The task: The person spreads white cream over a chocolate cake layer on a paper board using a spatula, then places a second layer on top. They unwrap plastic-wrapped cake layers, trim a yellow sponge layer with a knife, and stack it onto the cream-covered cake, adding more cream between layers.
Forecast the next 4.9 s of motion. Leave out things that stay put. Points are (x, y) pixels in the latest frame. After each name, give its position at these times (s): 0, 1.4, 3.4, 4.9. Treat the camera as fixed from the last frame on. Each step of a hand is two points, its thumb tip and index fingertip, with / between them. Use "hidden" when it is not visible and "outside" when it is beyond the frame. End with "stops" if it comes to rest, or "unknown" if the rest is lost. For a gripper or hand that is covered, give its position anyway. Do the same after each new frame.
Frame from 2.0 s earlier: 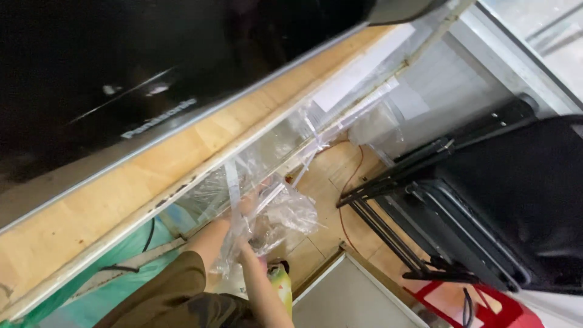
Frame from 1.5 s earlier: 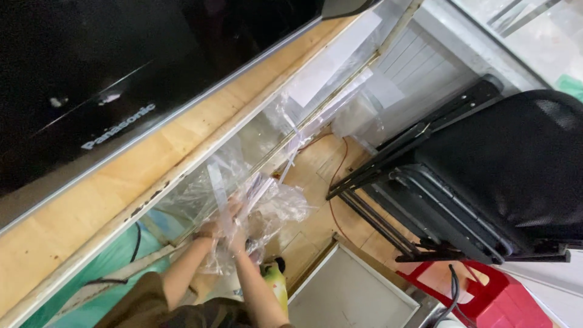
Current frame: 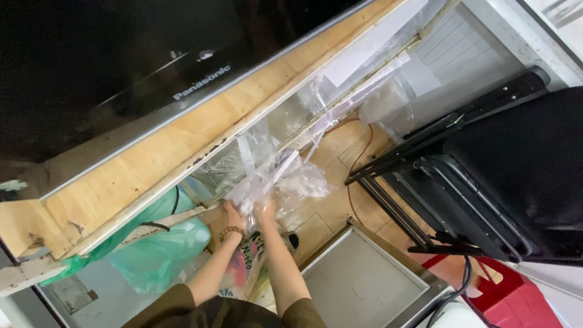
clear plastic board wrapping: (275, 185) (289, 169) (294, 171) (294, 171)
left hand: (238, 207)/(231, 202) (306, 167)/(318, 157) outside/(296, 327) outside
right hand: (257, 199)/(257, 190) (262, 207)/(273, 198) outside unknown

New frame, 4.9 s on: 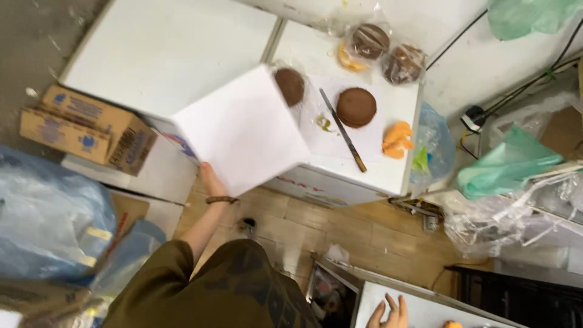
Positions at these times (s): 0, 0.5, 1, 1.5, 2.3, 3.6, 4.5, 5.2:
white square cake board: (241, 132) (187, 80) stops
left hand: (205, 161)/(212, 153) (187, 120)/(171, 119) (358, 270)/(377, 260) outside outside/(427, 323) outside/(427, 320) outside/(438, 323) outside

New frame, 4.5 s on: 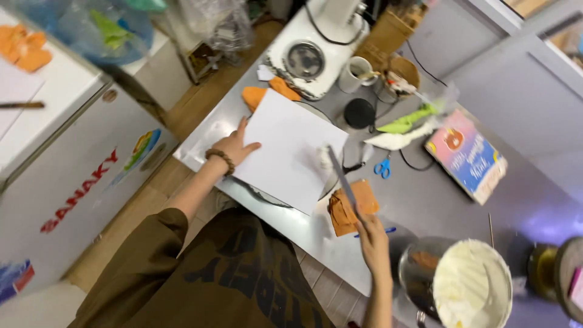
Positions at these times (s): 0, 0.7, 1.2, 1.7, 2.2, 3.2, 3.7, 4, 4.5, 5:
white square cake board: (287, 151) (293, 147) (292, 149) (304, 170) (297, 156) hidden hidden (278, 98) (278, 98) (285, 164)
pink-handled icing spatula: (346, 191) (340, 171) (319, 177) (358, 194) (360, 186) hidden hidden hidden (192, 192) (342, 215)
chocolate cake layer: outside outside outside outside outside outside (4, 70) outside outside (253, 157)
left hand: (260, 145)/(241, 115) (263, 144)/(245, 117) (262, 145)/(245, 118) (275, 192)/(261, 165) (264, 193)/(265, 163) (76, 158)/(48, 136) (52, 83)/(10, 58) outside outside (262, 150)/(271, 137)
right hand: (360, 226)/(361, 211) (349, 193)/(346, 180) (340, 199)/(337, 185) (359, 218)/(369, 205) (333, 201)/(349, 197) unknown

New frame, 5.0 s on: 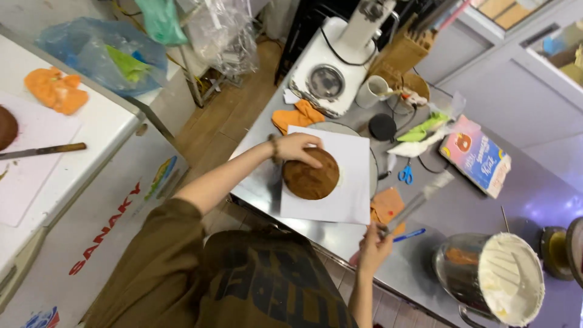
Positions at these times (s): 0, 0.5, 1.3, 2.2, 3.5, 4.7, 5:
white square cake board: (326, 176) (324, 178) (325, 182) (310, 187) (314, 179) (323, 180) (322, 181)
pink-handled icing spatula: (401, 217) (393, 213) (378, 199) (524, 273) (529, 305) (375, 191) (366, 192)
chocolate cake layer: (311, 173) (328, 173) stops
left hand: (316, 166)/(319, 153) (349, 178)/(355, 148) (340, 211)/(357, 182) (296, 186)/(277, 154) (298, 175)/(275, 148) (301, 175)/(282, 147) (300, 176)/(282, 147)
right hand: (372, 225)/(373, 226) (374, 224)/(374, 223) (360, 213)/(369, 216) (524, 300)/(520, 301) (529, 321)/(516, 313) (385, 210)/(380, 201) (377, 211)/(375, 198)

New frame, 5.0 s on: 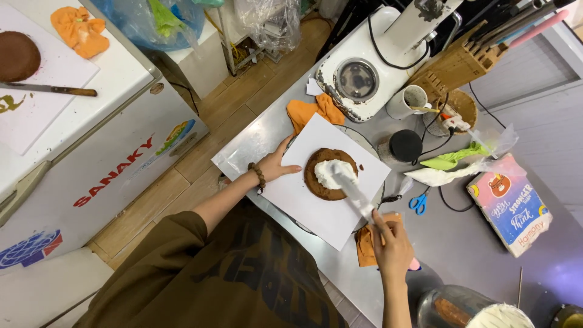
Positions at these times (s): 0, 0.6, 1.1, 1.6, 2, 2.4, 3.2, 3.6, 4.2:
pink-handled icing spatula: (364, 205) (350, 205) outside outside outside (380, 221) (393, 197) (378, 200) (344, 204)
left hand: (300, 169)/(291, 134) (299, 169)/(291, 133) (299, 167)/(295, 139) (299, 165)/(299, 137) (302, 166)/(301, 138) (295, 157)/(291, 131) stops
right hand: (371, 229)/(372, 214) (366, 230)/(368, 220) outside outside outside (390, 265)/(392, 244) (396, 235)/(398, 219) (386, 231)/(385, 216) (361, 232)/(362, 220)

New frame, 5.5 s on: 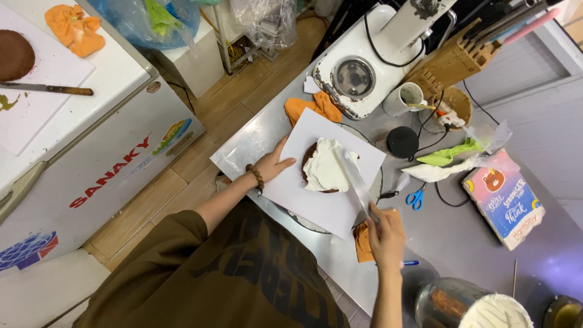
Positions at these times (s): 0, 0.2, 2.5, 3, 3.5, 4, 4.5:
white square cake board: (321, 173) (324, 175) (238, 115) (238, 115) (238, 115) (288, 152) (329, 173)
pink-handled icing spatula: (361, 191) (363, 193) hidden hidden (320, 161) (359, 215) (362, 214)
chocolate cake layer: (13, 56) (13, 56) (13, 56) (24, 39) outside (168, 40) (339, 162)
left hand: (294, 161)/(288, 134) (294, 161)/(287, 134) (83, 52)/(82, 45) (78, 61)/(57, 35) outside (186, 16)/(191, 5) (355, 144)/(355, 136)

